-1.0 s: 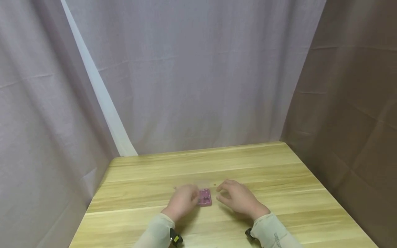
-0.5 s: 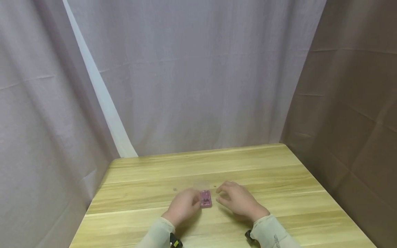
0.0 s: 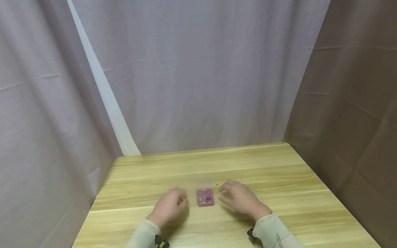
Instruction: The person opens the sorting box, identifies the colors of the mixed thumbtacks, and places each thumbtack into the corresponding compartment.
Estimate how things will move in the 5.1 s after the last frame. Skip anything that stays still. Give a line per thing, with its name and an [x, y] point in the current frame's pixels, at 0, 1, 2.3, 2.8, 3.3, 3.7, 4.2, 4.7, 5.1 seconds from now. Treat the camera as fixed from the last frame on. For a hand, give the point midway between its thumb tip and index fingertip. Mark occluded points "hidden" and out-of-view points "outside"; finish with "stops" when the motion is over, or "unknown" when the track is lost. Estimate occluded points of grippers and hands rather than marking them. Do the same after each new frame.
left hand: [192, 199] [185, 211] [203, 199] [209, 199] [187, 205] [186, 213] [184, 212] [186, 209] [198, 199]

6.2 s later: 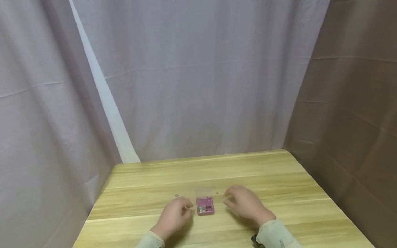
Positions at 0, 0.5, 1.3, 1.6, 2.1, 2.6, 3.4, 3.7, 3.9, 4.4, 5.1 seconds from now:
dark red thumbtack: [217, 193] [217, 193] [217, 193] [217, 192] [217, 193] [212, 197] [209, 199] hidden hidden hidden hidden
left hand: [199, 207] [180, 207] [182, 209] [182, 209] [184, 209] stops
right hand: [231, 197] [229, 196] [225, 190] [223, 192] [224, 194] [219, 198] [215, 200] [221, 197] [227, 192] [231, 193] [229, 195]

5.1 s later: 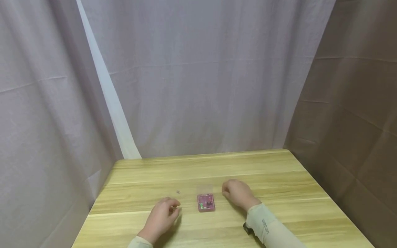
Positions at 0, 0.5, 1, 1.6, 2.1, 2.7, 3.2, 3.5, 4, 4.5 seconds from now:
purple thumbtack: [178, 192] [178, 192] [178, 192] [178, 192] [178, 192] [178, 192] [179, 191] [183, 194] [199, 197] hidden
orange thumbtack: hidden [218, 191] [209, 197] stops
left hand: [187, 206] [187, 206] [187, 206] [186, 204] [181, 191] [184, 191] [185, 191] [189, 191] [206, 198] [209, 198]
right hand: [230, 193] [224, 193] [216, 197] [215, 198] [222, 193] [226, 190] [227, 189] [227, 190] stops

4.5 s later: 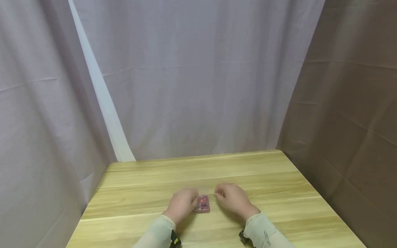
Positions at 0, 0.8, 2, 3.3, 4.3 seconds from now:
left hand: [204, 199] [193, 195] [175, 195] [203, 199] [197, 183]
right hand: [221, 194] [221, 194] [222, 195] [221, 195] [217, 207]

